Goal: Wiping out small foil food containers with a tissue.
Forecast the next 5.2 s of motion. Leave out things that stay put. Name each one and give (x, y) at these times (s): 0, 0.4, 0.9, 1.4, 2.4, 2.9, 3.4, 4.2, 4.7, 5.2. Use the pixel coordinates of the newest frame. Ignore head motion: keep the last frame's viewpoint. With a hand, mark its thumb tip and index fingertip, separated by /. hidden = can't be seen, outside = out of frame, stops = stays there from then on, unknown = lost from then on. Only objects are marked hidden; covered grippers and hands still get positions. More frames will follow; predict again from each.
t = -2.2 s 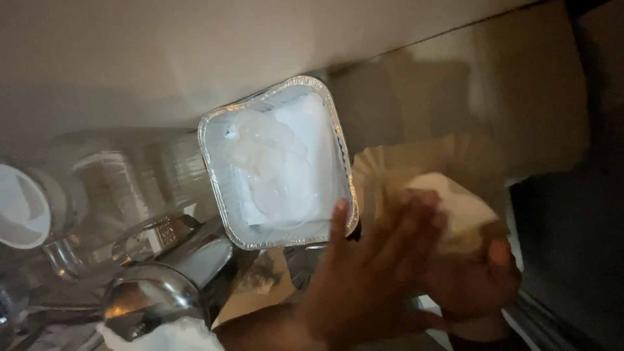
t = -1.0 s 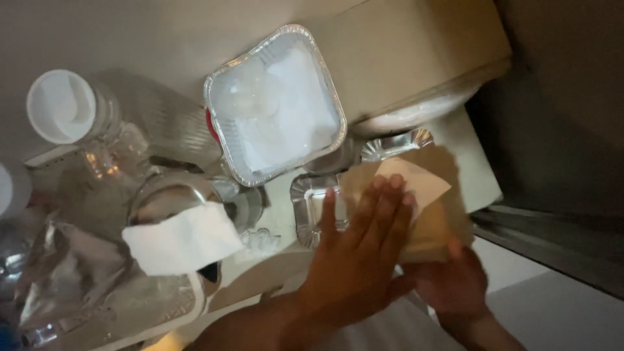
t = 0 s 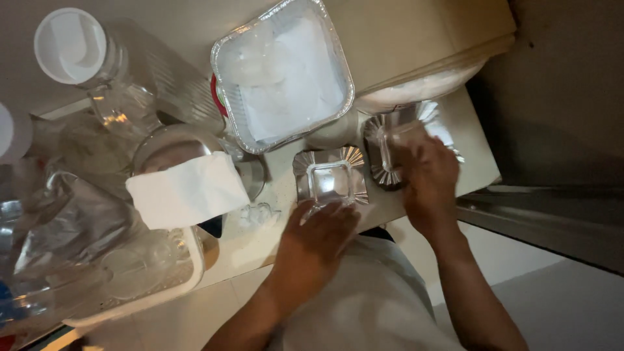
white tissue: (349, 213) (326, 207) (330, 188) (366, 139) (319, 200) (271, 236) (292, 261) (268, 250) (288, 214) (293, 203)
left hand: (349, 240)/(358, 217) (332, 231)/(340, 212) (344, 202)/(352, 184) (369, 157)/(375, 144) (322, 191)/(321, 185) (267, 216)/(264, 205) (287, 231)/(286, 222) (253, 233)/(251, 232) (282, 225)/(272, 213) (286, 217)/(276, 203)
right hand: (408, 169)/(409, 148) (372, 183)/(382, 144) (396, 171)/(399, 167) (451, 156)/(444, 156) (390, 162)/(397, 158) (368, 173)/(378, 165) (341, 188)/(339, 180) (297, 211)/(281, 197) (349, 199)/(367, 195) (373, 190)/(377, 181)

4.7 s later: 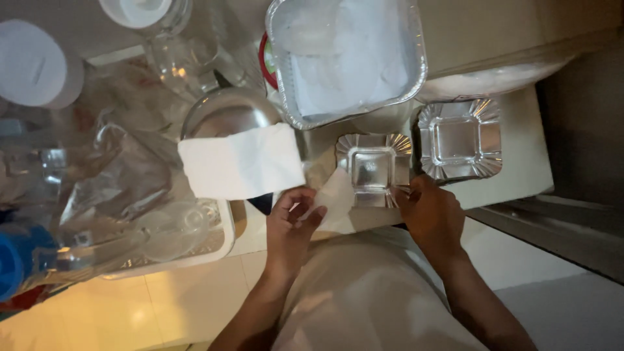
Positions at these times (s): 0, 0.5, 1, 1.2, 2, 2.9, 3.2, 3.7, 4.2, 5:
white tissue: (331, 200) (338, 189) (331, 191) (324, 189) hidden (309, 197) (341, 192) (370, 171) (389, 186) (384, 174)
small square foil tray: (373, 170) (385, 172) (395, 172) (392, 173) (377, 174) (392, 157) (386, 158) (375, 171) (388, 175) (391, 186)
left hand: (323, 210)/(315, 197) (329, 202)/(321, 187) (319, 208)/(324, 192) (320, 213)/(334, 188) (368, 230)/(372, 169) (318, 196)/(311, 189) (335, 203)/(331, 174) (372, 185)/(377, 168) (387, 218)/(396, 196) (384, 188)/(386, 161)
right hand: (394, 193)/(412, 191) (424, 187)/(430, 178) (435, 186)/(445, 183) (430, 185)/(450, 169) (413, 189)/(415, 173) (418, 176)/(433, 152) (408, 180)/(422, 153) (406, 192)/(403, 183) (408, 206)/(425, 155) (397, 226)/(418, 173)

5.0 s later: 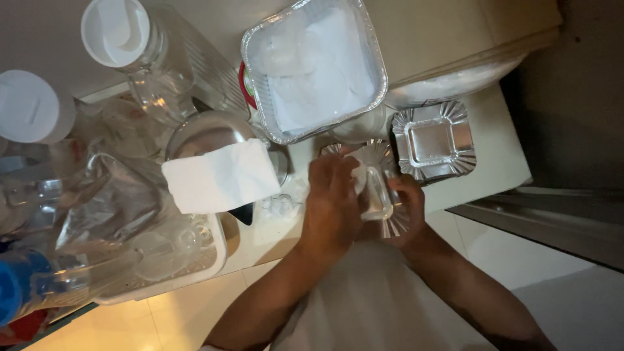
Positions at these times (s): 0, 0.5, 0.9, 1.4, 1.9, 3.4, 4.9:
white tissue: (358, 178) (362, 181) (382, 191) (385, 191) (368, 155) (410, 205) (369, 161)
small square foil tray: (369, 189) (373, 190) (369, 183) (367, 188) (370, 190) (401, 172) (394, 201)
left hand: (361, 192)/(358, 165) (367, 195)/(365, 167) (380, 220)/(392, 199) (379, 211)/(393, 196) (370, 171)/(375, 160) (412, 214)/(419, 206) (374, 173)/(371, 158)
right hand: (375, 226)/(392, 174) (397, 200)/(367, 158) (396, 183)/(351, 162) (401, 187)/(361, 159) (411, 183)/(367, 156) (461, 168)/(404, 132) (441, 188)/(396, 162)

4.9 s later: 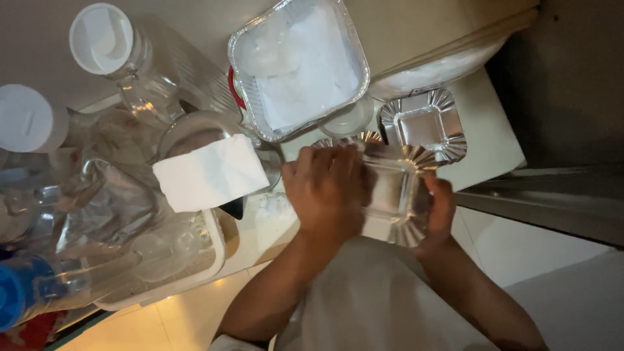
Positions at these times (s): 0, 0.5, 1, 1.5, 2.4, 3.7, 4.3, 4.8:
white tissue: (357, 152) (370, 147) (405, 161) hidden hidden (375, 167) (359, 172) (346, 176)
small square foil tray: (386, 191) (380, 186) (375, 195) (390, 172) (420, 161) (406, 166) (406, 154) (425, 130)
left hand: (363, 163)/(358, 149) (373, 160)/(375, 154) (399, 181)/(403, 171) (391, 198)/(394, 187) (378, 195)/(381, 188) (376, 177)/(376, 174) (372, 178)/(373, 170) (344, 181)/(343, 174)
right hand: (431, 175)/(387, 153) (424, 164)/(380, 157) (415, 161)/(375, 145) (446, 157)/(389, 140) (471, 143)/(416, 129) (431, 158)/(421, 160) (436, 142)/(434, 139) (441, 114)/(463, 96)

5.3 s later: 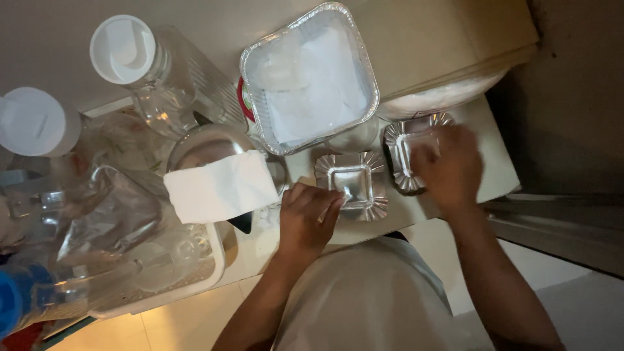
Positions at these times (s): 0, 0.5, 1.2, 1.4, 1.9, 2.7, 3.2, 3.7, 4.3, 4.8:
white tissue: (340, 197) (337, 201) hidden hidden hidden hidden hidden hidden (332, 178) (350, 184)
small square foil tray: (351, 186) (351, 186) (352, 186) (369, 184) (365, 176) (366, 193) (363, 194) (351, 191) (387, 178) (372, 201)
left hand: (340, 200)/(340, 193) (343, 204)/(342, 199) (338, 204)/(343, 196) (343, 198)/(344, 193) (359, 209)/(365, 196) (352, 187)/(351, 177) (344, 187)/(347, 170) (336, 190)/(338, 176) (330, 184)/(331, 178) (352, 199)/(354, 186)
right hand: (421, 147)/(430, 138) (368, 200)/(385, 204) (392, 201)/(398, 177) (388, 218)/(391, 189) (414, 176)/(387, 166) (424, 165)/(369, 154) (411, 178)/(369, 173) (376, 178)/(385, 181) (422, 173)/(415, 175) (410, 182)/(386, 178)

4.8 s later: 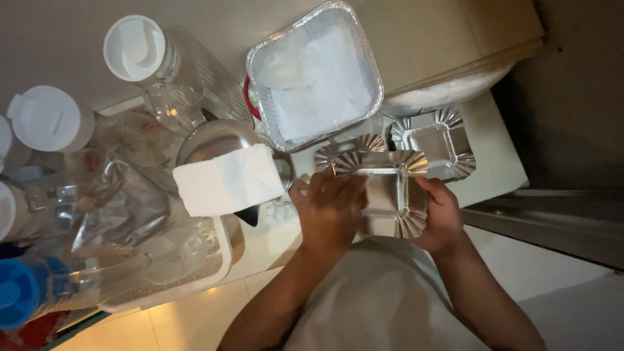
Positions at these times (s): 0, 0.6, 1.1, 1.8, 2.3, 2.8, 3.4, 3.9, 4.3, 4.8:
white tissue: (359, 177) hidden hidden (366, 187) (374, 199) hidden hidden hidden hidden hidden
small square foil tray: (382, 193) (392, 176) (371, 199) (384, 193) (389, 191) (386, 189) (385, 195) (375, 206) (400, 187) (383, 196)
left hand: (361, 193)/(363, 179) (362, 201)/(363, 198) (378, 191)/(386, 178) (360, 183)/(359, 179) (370, 202)/(366, 193) (388, 210)/(390, 199) (389, 210)/(392, 197) (387, 206)/(390, 191) (374, 187)/(374, 179) (391, 204)/(401, 192)
right hand: (419, 177)/(395, 174) (438, 155)/(386, 144) (418, 191)/(384, 185) (436, 165)/(382, 157) (441, 169)/(386, 157) (432, 170)/(388, 165) (426, 172)/(390, 164) (409, 183)/(379, 185) (441, 172)/(405, 162) (422, 177)/(394, 177)

